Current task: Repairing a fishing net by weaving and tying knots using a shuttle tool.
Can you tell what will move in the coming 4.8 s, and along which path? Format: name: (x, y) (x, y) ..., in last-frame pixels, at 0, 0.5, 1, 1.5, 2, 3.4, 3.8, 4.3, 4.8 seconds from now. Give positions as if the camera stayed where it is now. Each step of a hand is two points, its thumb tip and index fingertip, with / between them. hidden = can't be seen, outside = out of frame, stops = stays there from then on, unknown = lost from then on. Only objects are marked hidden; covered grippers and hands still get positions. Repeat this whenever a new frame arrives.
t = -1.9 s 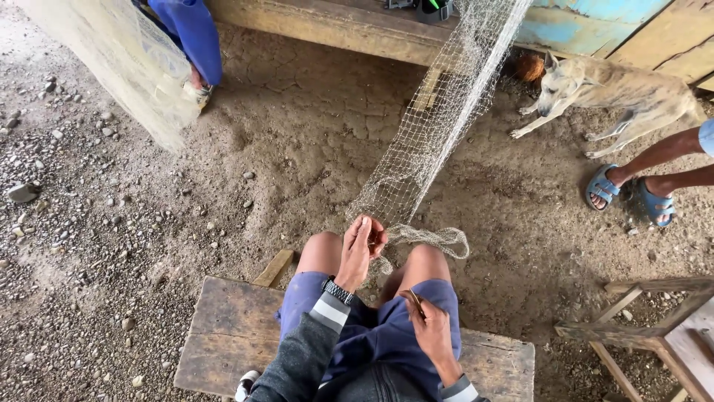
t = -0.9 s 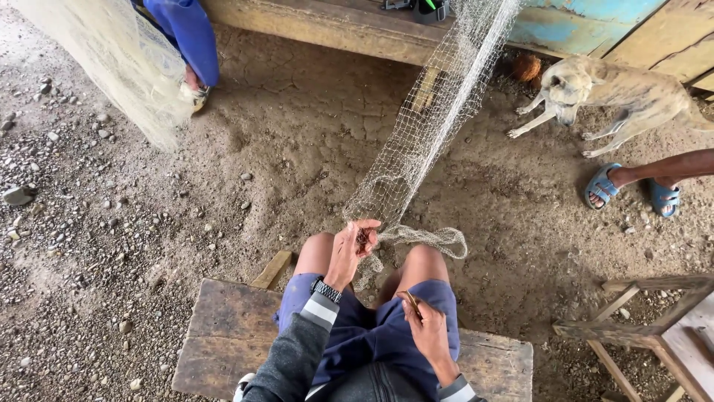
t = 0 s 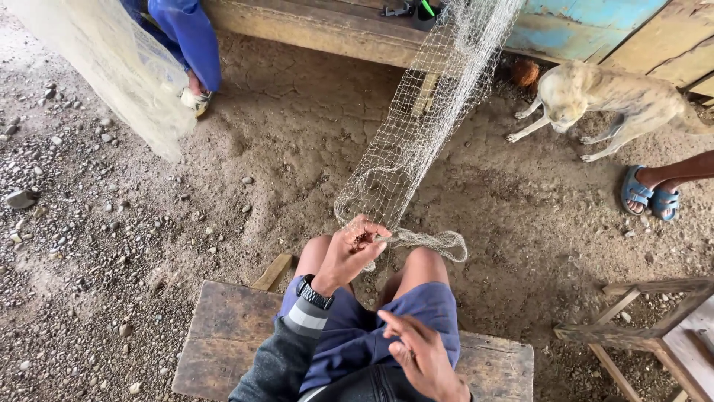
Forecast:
white mesh fishing net: (415, 143) (416, 142) (422, 144) (416, 141) (414, 142) (408, 146) (420, 146) (416, 146) (396, 137)
thin wooden netting shuttle: (399, 329) (449, 218) (402, 240) (564, 339) hidden (402, 261) (384, 281) (633, 271) (540, 265)
left hand: (383, 243)/(388, 236) (381, 238)/(384, 241) (390, 244)/(391, 246) (386, 249)/(388, 241) (385, 249)/(387, 243) (370, 239)/(383, 242) (388, 264)/(393, 248) (378, 267)/(384, 242) (360, 251)/(359, 251)
right hand: (393, 344)/(379, 310) (438, 221)/(432, 211) (397, 260)/(400, 228) (603, 363)/(602, 346) (437, 327)/(428, 310) (406, 258)/(407, 250) (384, 283)/(385, 267) (670, 276)/(655, 269) (526, 266)/(509, 257)

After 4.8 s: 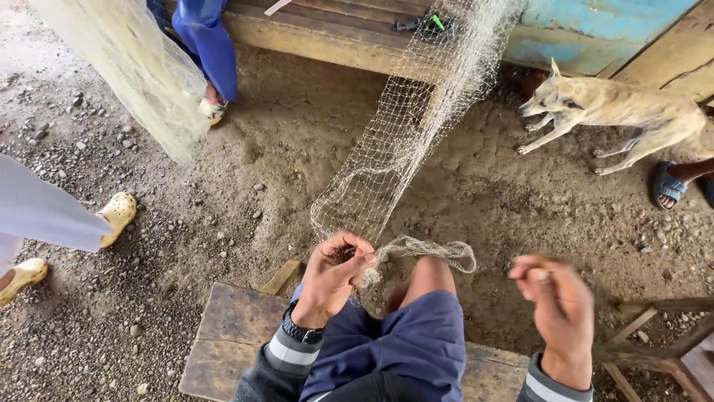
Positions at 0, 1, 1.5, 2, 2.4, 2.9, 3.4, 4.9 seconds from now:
white mesh fishing net: (406, 145) (418, 154) (418, 155) (415, 154) (402, 146) (419, 147) (407, 144) (412, 149)
thin wooden netting shuttle: (547, 273) (409, 261) (534, 248) (559, 207) (556, 193) (553, 175) (570, 188) (543, 242)
left hand: (369, 256)/(368, 255) (381, 262)/(379, 270) (382, 266)/(389, 267) (379, 265)/(383, 261) (370, 248)/(373, 248) (383, 253)/(383, 247) (377, 248)/(378, 241) (370, 254)/(369, 250)
right hand: (534, 276)/(517, 266) (414, 267)/(412, 252) (555, 250)/(533, 241) (587, 190)/(569, 192) (475, 341)/(456, 346) (586, 160)/(563, 161) (583, 169)/(560, 168) (567, 230)/(552, 227)

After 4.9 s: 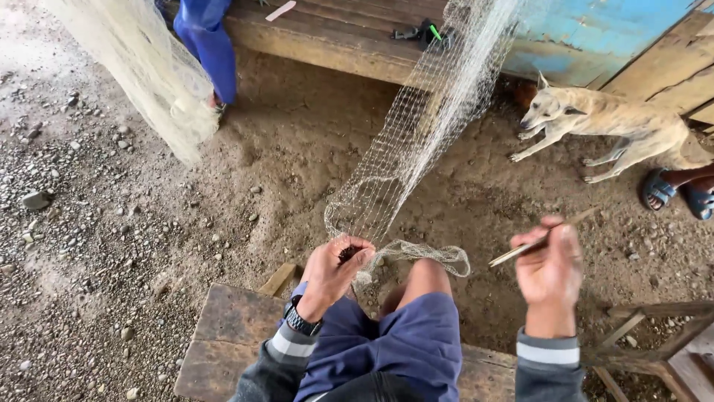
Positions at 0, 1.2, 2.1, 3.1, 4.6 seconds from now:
white mesh fishing net: (413, 151) (401, 145) (412, 155) (419, 156) (395, 141)
thin wooden netting shuttle: (538, 241) hidden (388, 257) (554, 350) (381, 231)
left hand: (370, 252)/(369, 249) (365, 266)/(360, 257) (365, 244)/(367, 258) (382, 264)/(381, 260) (348, 241)/(350, 244)
right hand: (561, 229)/(546, 227) (357, 380)/(338, 367) (393, 264)/(391, 254) (580, 365)/(573, 350) (377, 235)/(378, 232)

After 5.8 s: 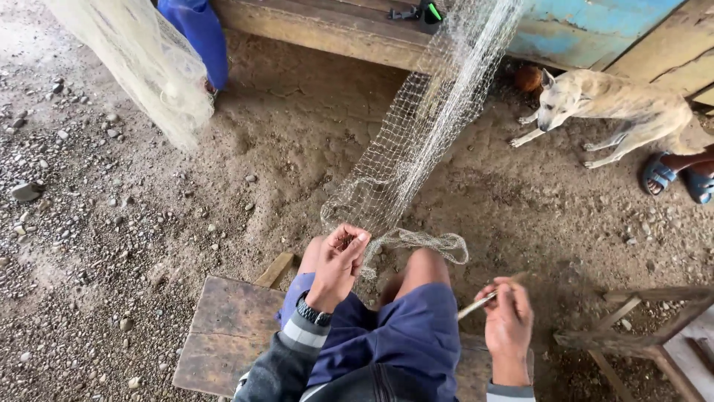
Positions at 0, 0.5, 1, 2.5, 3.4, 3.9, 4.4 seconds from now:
white mesh fishing net: (415, 143) (415, 137) (398, 125) (412, 140) (402, 134) (403, 145) (411, 154)
thin wooden netting shuttle: (491, 296) (459, 301) (505, 293) hidden (432, 285) (400, 308) (404, 314)
left hand: (365, 239)/(363, 240) (365, 229)/(365, 232) (352, 228)/(354, 227) (372, 232)/(379, 243) (351, 228)/(352, 223) (355, 241)/(362, 240) (376, 256)/(378, 250)
right hand: (502, 289)/(494, 284) (457, 299)/(448, 295) (503, 301)/(493, 297) (420, 251)/(402, 227) (433, 290)/(419, 278) (395, 317)/(389, 297) (401, 320)/(392, 299)

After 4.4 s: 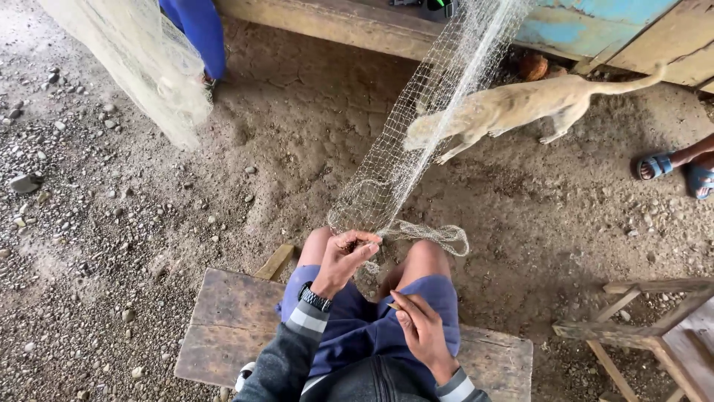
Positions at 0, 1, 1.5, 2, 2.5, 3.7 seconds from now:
white mesh fishing net: (413, 145) (395, 145) (423, 146) (419, 141) (427, 141) (421, 138)
thin wooden netting shuttle: (404, 307) (401, 326) (410, 277) (419, 226) (390, 248) (453, 262)
left hand: (376, 249)/(379, 242) (357, 244)/(359, 243) (383, 251)/(388, 247) (379, 245)/(383, 246) (387, 243)/(388, 243) (373, 240)/(382, 243)
right hand: (401, 313)/(393, 292) (397, 330)/(384, 309) (405, 272)/(398, 270) (415, 232)/(404, 225) (384, 263)/(388, 241) (444, 285)/(434, 250)

